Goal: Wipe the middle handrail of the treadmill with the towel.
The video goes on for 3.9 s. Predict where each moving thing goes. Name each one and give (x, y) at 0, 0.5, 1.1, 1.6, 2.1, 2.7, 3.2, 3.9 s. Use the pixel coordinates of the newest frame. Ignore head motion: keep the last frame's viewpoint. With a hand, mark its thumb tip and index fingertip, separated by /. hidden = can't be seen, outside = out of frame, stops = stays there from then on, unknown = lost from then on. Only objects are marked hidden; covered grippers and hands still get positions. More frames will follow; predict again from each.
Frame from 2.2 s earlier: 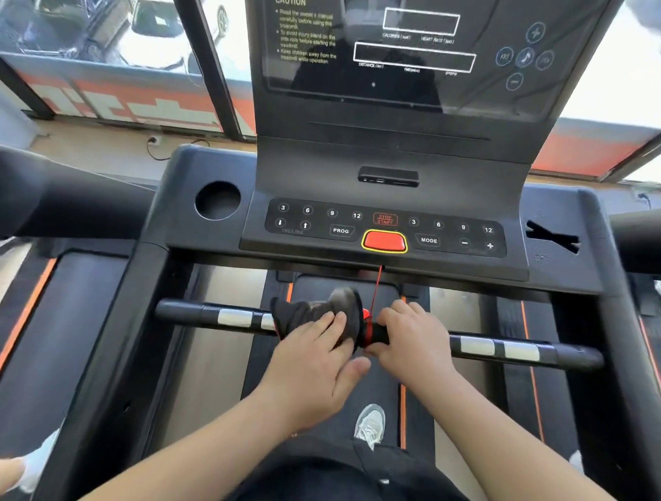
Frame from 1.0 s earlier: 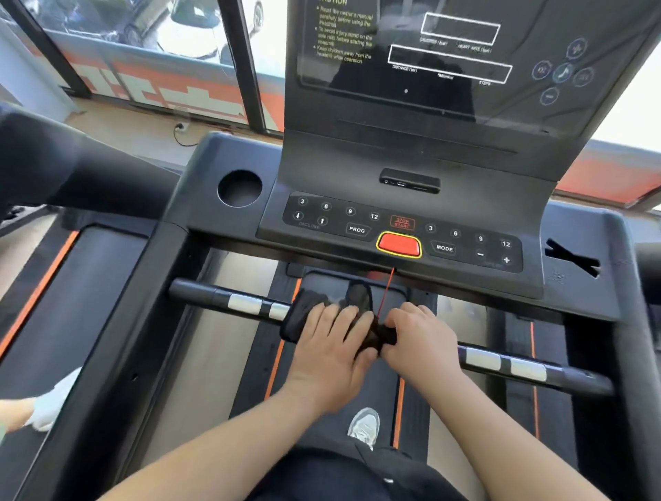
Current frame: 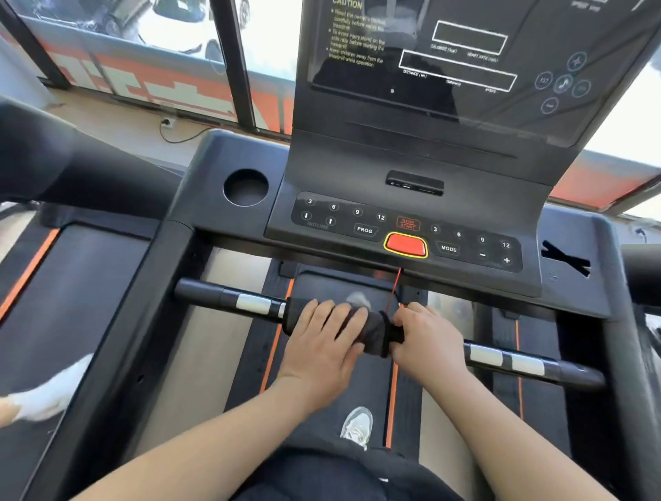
dark gray and red towel: (338, 320) (337, 316) (295, 314) (282, 314) (337, 321) (336, 316) (424, 302) (407, 327)
left hand: (356, 346)/(352, 319) (345, 337)/(344, 319) (290, 327)/(299, 298) (265, 320)/(269, 291) (337, 318)/(328, 305) (365, 294)/(351, 305) (417, 286)/(419, 307) (464, 337)/(440, 345)
right hand: (386, 339)/(393, 328) (374, 343)/(391, 319) (318, 340)/(324, 304) (316, 342)/(331, 294) (403, 358)/(418, 329) (406, 347)/(417, 329) (436, 360)/(447, 316) (470, 363)/(484, 353)

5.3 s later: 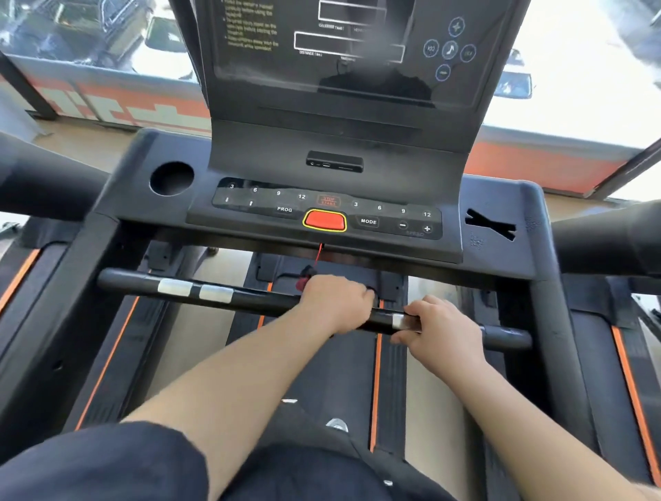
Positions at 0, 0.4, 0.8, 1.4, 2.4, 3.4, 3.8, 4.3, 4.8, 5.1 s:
dark gray and red towel: (315, 281) (339, 290) (323, 295) (341, 305) (350, 302) (421, 326) (396, 309) (398, 307) (402, 311) (407, 347)
left hand: (366, 289)/(358, 296) (365, 322)/(366, 305) (355, 298)/(353, 311) (387, 321)/(383, 298) (402, 307)/(398, 303) (430, 310)/(430, 301) (411, 349)/(425, 328) (412, 364)/(409, 320) (395, 356)/(399, 312) (439, 316)/(402, 315)
right hand: (390, 331)/(406, 320) (392, 331)/(408, 321) (393, 331)/(410, 326) (394, 331)/(408, 321) (435, 345)/(450, 328) (434, 344)/(451, 331) (443, 346)/(456, 333) (446, 345)/(457, 336) (436, 345)/(451, 327) (441, 338)/(445, 320)

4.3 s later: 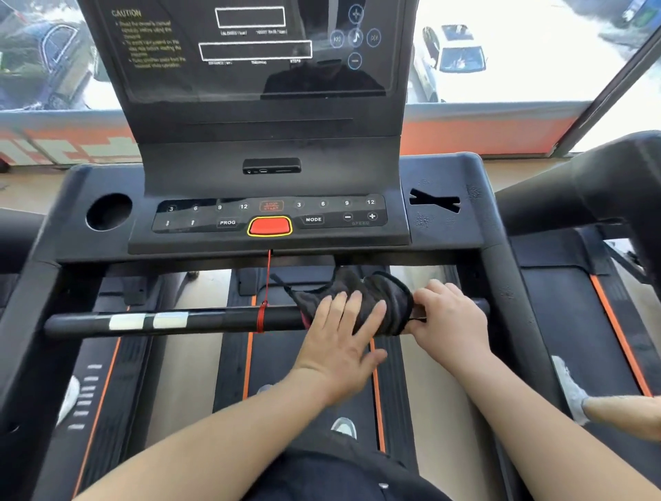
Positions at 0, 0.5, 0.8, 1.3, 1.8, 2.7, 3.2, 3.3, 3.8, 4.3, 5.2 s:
dark gray and red towel: (356, 297) (361, 302) (370, 336) (344, 311) (384, 298) (430, 294) (440, 290) (441, 292) (440, 288) (441, 286) (456, 299)
left hand: (377, 351)/(370, 308) (361, 346)/(359, 302) (394, 299)/(363, 305) (337, 329)/(314, 301) (402, 342)/(407, 299) (462, 336)/(453, 302) (467, 339)/(460, 296) (475, 316)/(468, 282) (472, 325)/(462, 283) (470, 333)/(465, 287) (446, 269)/(445, 280)
right hand: (409, 326)/(418, 315) (400, 328)/(412, 308) (402, 320)/(405, 302) (361, 329)/(382, 299) (447, 328)/(460, 300) (507, 318)/(533, 310) (507, 317)/(534, 315) (507, 317)/(534, 316) (507, 316)/(536, 316) (507, 316)/(535, 316) (504, 313)/(544, 314)

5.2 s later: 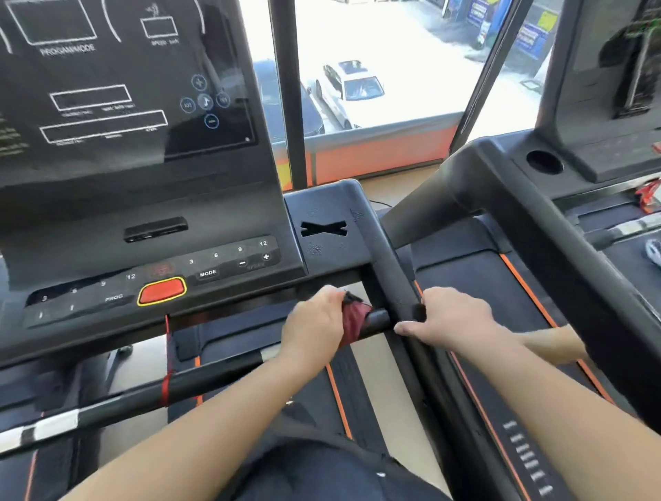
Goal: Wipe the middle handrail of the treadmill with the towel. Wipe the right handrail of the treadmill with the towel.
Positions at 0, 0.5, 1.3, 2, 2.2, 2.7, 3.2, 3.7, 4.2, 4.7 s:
dark gray and red towel: (351, 317) (315, 217) (330, 204) (336, 212) (336, 213) (345, 220) (351, 214) (383, 257) (436, 363) (468, 438)
left hand: (335, 292)/(340, 302) (362, 245)/(342, 222) (354, 222)/(346, 202) (352, 243)/(345, 224) (369, 223)/(362, 194) (359, 233)/(364, 204) (359, 210)/(366, 189) (414, 262)/(394, 273) (459, 369)/(431, 369) (501, 425)/(465, 410)
right hand: (395, 318)/(428, 310) (375, 273)/(393, 254) (363, 255)/(382, 230) (378, 240)/(380, 225) (379, 238)/(383, 226) (368, 246)/(382, 222) (393, 259)/(410, 239) (460, 315)/(449, 312) (504, 375)/(488, 369) (551, 417)/(526, 417)

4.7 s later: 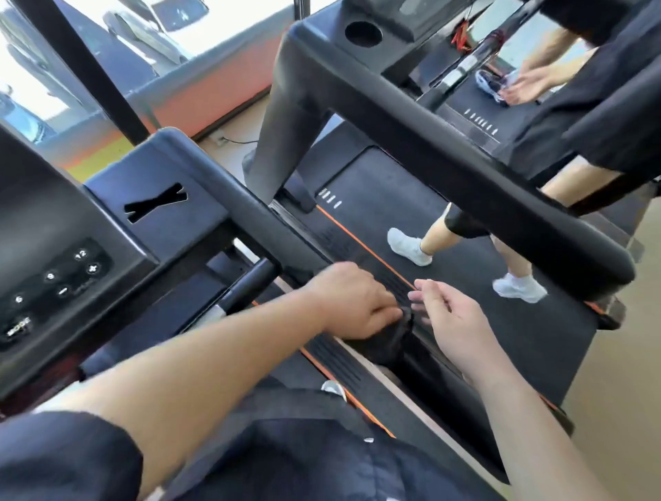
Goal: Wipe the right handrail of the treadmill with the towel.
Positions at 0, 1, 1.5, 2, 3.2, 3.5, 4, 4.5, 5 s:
dark gray and red towel: (377, 333) (316, 274) (238, 205) (304, 274) (321, 273) (353, 303) (425, 375) (480, 414) (477, 412)
left hand: (396, 308)/(369, 310) (244, 255)/(256, 251) (223, 257)/(237, 251) (253, 282)/(266, 275) (340, 306)/(366, 283) (383, 298)/(372, 297) (476, 394)/(456, 399) (530, 440)/(502, 432) (534, 474)/(539, 434)
right hand: (428, 282)/(411, 292) (304, 283)/(337, 262) (228, 203)/(251, 177) (299, 291)/(303, 246) (336, 320)/(330, 282) (527, 384)/(512, 369) (578, 461)/(556, 443) (607, 470)/(581, 441) (531, 422)/(512, 393)

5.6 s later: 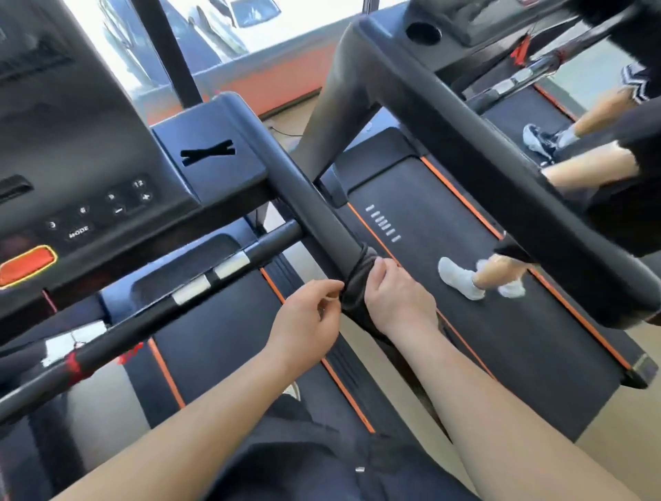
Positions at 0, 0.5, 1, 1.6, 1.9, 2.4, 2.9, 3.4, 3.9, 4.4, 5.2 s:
dark gray and red towel: (367, 289) (345, 255) (331, 236) (295, 198) (257, 156) (217, 122) (273, 174) (327, 246) (447, 387) (470, 416) (478, 430)
left hand: (333, 301)/(345, 287) (296, 270)/(306, 259) (272, 254)/(283, 248) (248, 225)/(257, 215) (221, 182)/(234, 188) (171, 179)/(182, 175) (251, 205)/(267, 198) (366, 230)/(312, 202) (496, 388)/(407, 362) (517, 426)/(429, 401) (523, 439)/(438, 419)
right hand: (380, 263)/(380, 276) (326, 251)/(352, 223) (318, 249)/(327, 218) (294, 226)/(295, 199) (249, 169)/(254, 151) (201, 112)/(202, 98) (278, 208)/(281, 179) (419, 280)/(405, 264) (522, 400)/(501, 382) (559, 437)/(550, 401) (558, 439)/(539, 411)

